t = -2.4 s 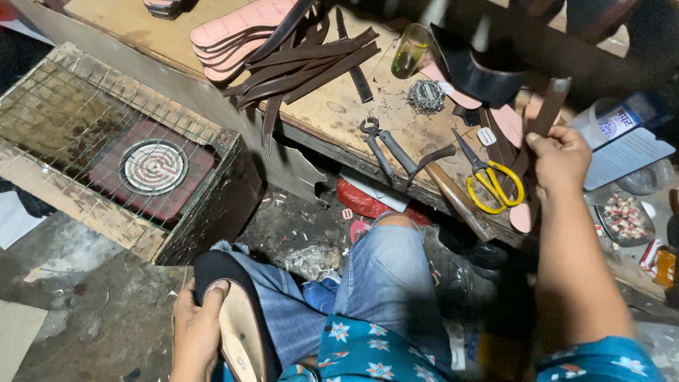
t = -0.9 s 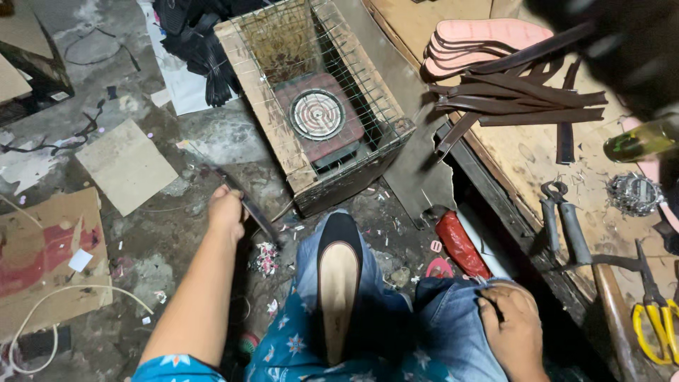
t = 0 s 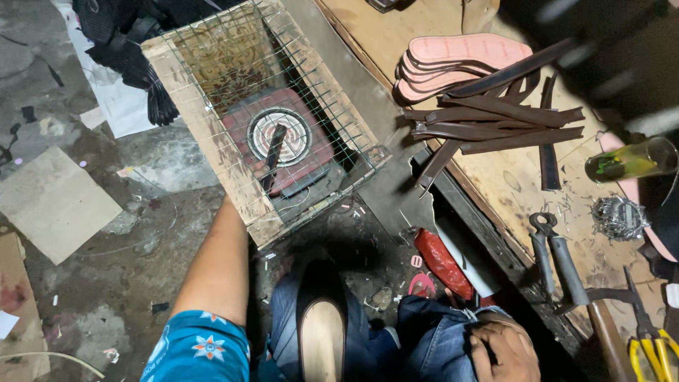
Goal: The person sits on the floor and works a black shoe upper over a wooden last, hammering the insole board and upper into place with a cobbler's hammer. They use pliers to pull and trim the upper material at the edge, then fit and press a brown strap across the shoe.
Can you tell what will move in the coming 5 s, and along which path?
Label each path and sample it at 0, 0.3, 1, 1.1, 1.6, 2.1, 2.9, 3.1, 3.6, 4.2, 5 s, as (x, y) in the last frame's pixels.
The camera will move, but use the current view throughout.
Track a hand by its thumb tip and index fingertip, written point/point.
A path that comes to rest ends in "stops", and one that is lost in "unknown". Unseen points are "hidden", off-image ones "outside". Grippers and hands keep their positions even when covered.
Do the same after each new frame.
black shoe on wooden last: (323, 327) (323, 327) (323, 327) (323, 327) (323, 327) (323, 327) (323, 327) (323, 327) (323, 327) (370, 362) (373, 367)
brown-edged leather strap: (272, 159) (268, 159) (253, 149) (244, 147) (282, 311) (378, 319) (327, 311) (326, 324) (330, 340) (361, 365) outside
left hand: (272, 144)/(278, 136) (264, 147)/(269, 136) (224, 142)/(245, 138) (213, 148)/(233, 139) (281, 289)/(292, 268) (374, 351)/(390, 318) (266, 287)/(274, 294) (260, 320)/(266, 321) (291, 339)/(297, 333) (321, 350)/(330, 348) (337, 375)/(363, 333)
right hand: (474, 337)/(477, 331) (473, 338)/(477, 331) (472, 338)/(475, 331) (471, 338)/(475, 331) (436, 338)/(427, 321) (423, 346)/(412, 310) (397, 339)/(399, 351) (390, 334)/(388, 345) (367, 344)/(349, 349) (399, 376)/(379, 369) (399, 379)/(383, 372)

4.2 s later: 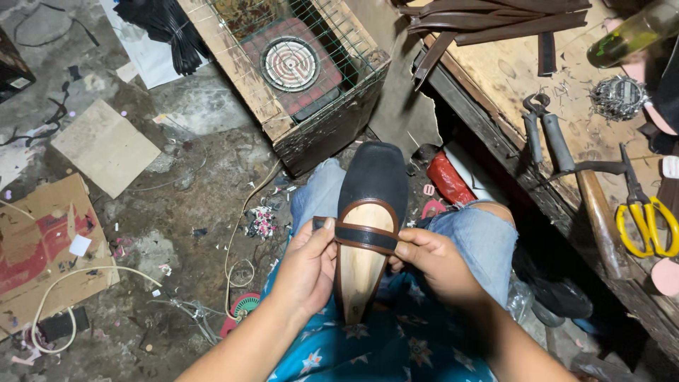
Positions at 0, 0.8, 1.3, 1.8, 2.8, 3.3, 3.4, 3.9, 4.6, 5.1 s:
black shoe on wooden last: (369, 225) (370, 225) (374, 224) (373, 234) (396, 223) (386, 224) (387, 223) (389, 222) (391, 223) (395, 225)
brown-edged leather strap: (365, 238) (366, 249) (370, 245) (369, 256) hidden hidden hidden hidden (395, 216) (393, 212)
left hand: (329, 223)/(337, 223) (341, 233)/(366, 212) (339, 228)/(357, 222) (349, 236)/(375, 232) (396, 246)/(395, 183) (392, 248)/(389, 185) (392, 246)/(390, 185) (395, 241)/(390, 198) (397, 239)/(390, 210) (387, 235)/(383, 225)
right hand: (398, 247)/(382, 246) (398, 248)/(385, 246) (410, 249)/(395, 245) (401, 253)/(389, 253) (424, 238)/(416, 228) (405, 205)/(401, 196) (405, 203)/(402, 195) (408, 206)/(402, 199) (407, 225)/(392, 217) (413, 218)/(408, 214)

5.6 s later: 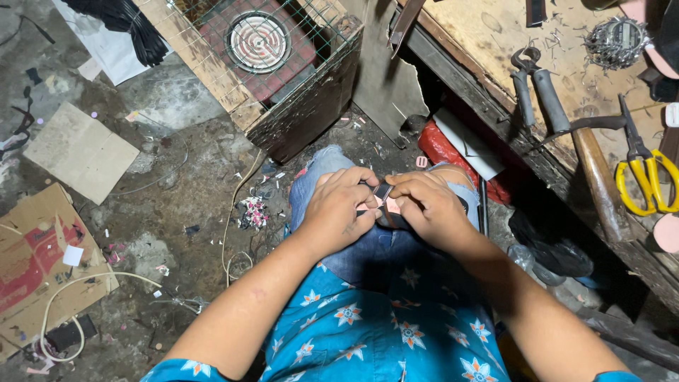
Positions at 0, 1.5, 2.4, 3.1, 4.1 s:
black shoe on wooden last: (386, 207) (392, 196) (391, 188) (394, 195) (420, 207)
brown-edged leather strap: (382, 202) (378, 193) (382, 191) (395, 181) (424, 204)
wooden-handled cobbler's hammer: (593, 161) (455, 223) (423, 213) (625, 168) (640, 172)
left hand: (375, 216)/(369, 206) (361, 191)/(361, 182) (363, 177)/(362, 162) (367, 168)/(421, 182) (397, 198)/(425, 182)
right hand: (400, 204)/(396, 196) (457, 250)/(467, 213) (428, 236)/(439, 198) (596, 198)/(634, 175) (469, 203)/(453, 183)

